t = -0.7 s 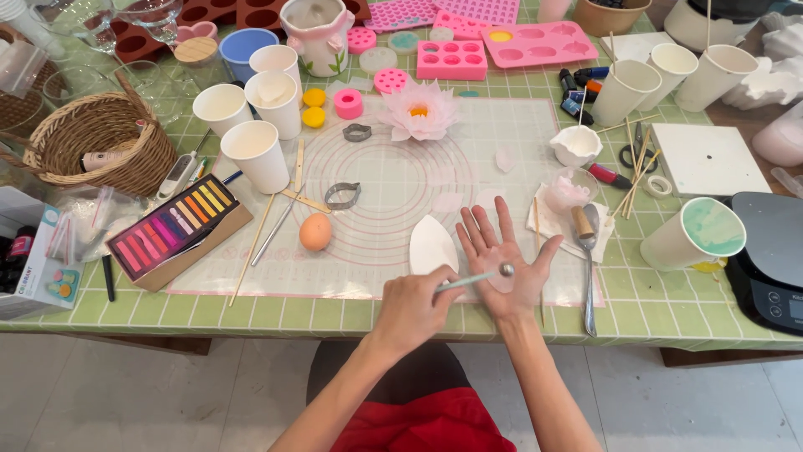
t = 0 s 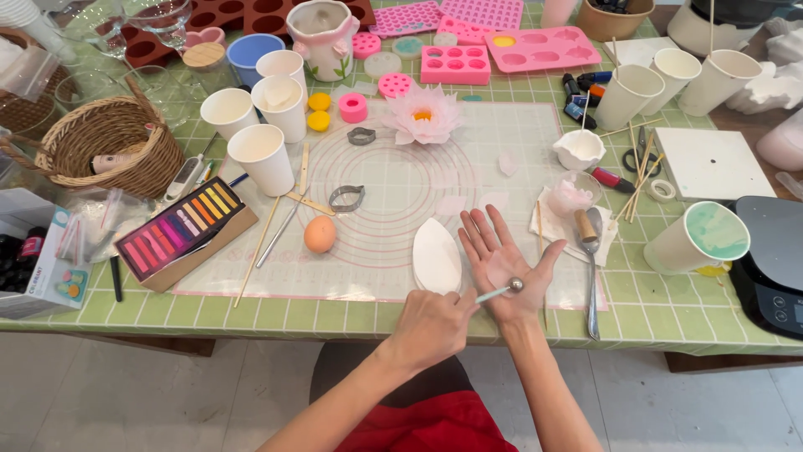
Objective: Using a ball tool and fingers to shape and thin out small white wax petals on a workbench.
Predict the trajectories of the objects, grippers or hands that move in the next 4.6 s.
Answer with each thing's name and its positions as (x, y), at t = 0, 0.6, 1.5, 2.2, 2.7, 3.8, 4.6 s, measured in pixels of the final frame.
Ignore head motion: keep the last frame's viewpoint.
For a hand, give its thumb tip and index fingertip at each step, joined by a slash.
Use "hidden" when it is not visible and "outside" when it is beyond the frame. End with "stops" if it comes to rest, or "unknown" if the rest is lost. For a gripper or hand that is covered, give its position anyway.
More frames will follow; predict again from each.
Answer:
teal-handled metal ball tool: (481, 298) (476, 283) (461, 276) (455, 279) (458, 294) (460, 296) (366, 250)
small translucent white wax petal: (506, 279) (502, 282) (499, 281) (498, 282) (497, 280) (502, 278) (479, 275)
left hand: (472, 307)/(465, 302) (470, 294)/(470, 296) (460, 282)/(447, 282) (449, 286)/(437, 285) (443, 294)/(443, 295) (451, 306)/(440, 311) (430, 248)/(427, 243)
right hand: (575, 240)/(484, 207) (572, 243)/(480, 208) (569, 239)/(477, 209) (569, 239)/(479, 208) (573, 242)/(486, 205) (579, 245)/(493, 202) (554, 232)/(469, 191)

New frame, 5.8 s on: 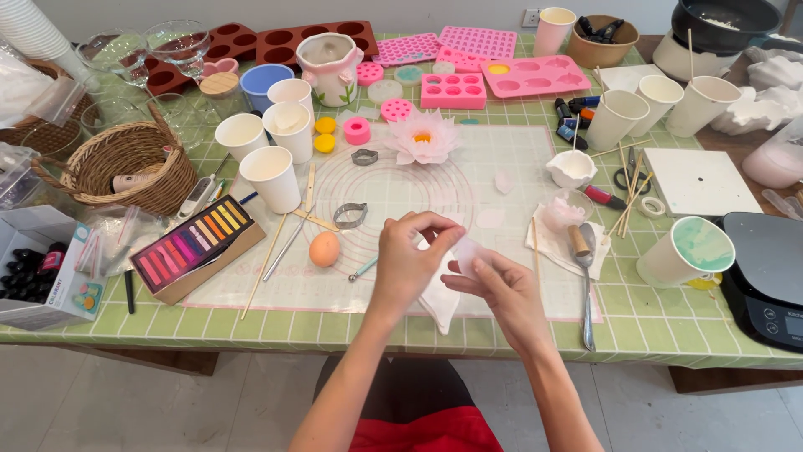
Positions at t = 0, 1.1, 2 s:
small translucent white wax petal: (467, 255) (464, 271) (472, 262)
left hand: (459, 234)/(455, 231) (446, 249)/(463, 236) (454, 239)/(467, 236)
right hand: (480, 262)/(460, 250) (477, 273)/(456, 268) (485, 265)/(464, 258)

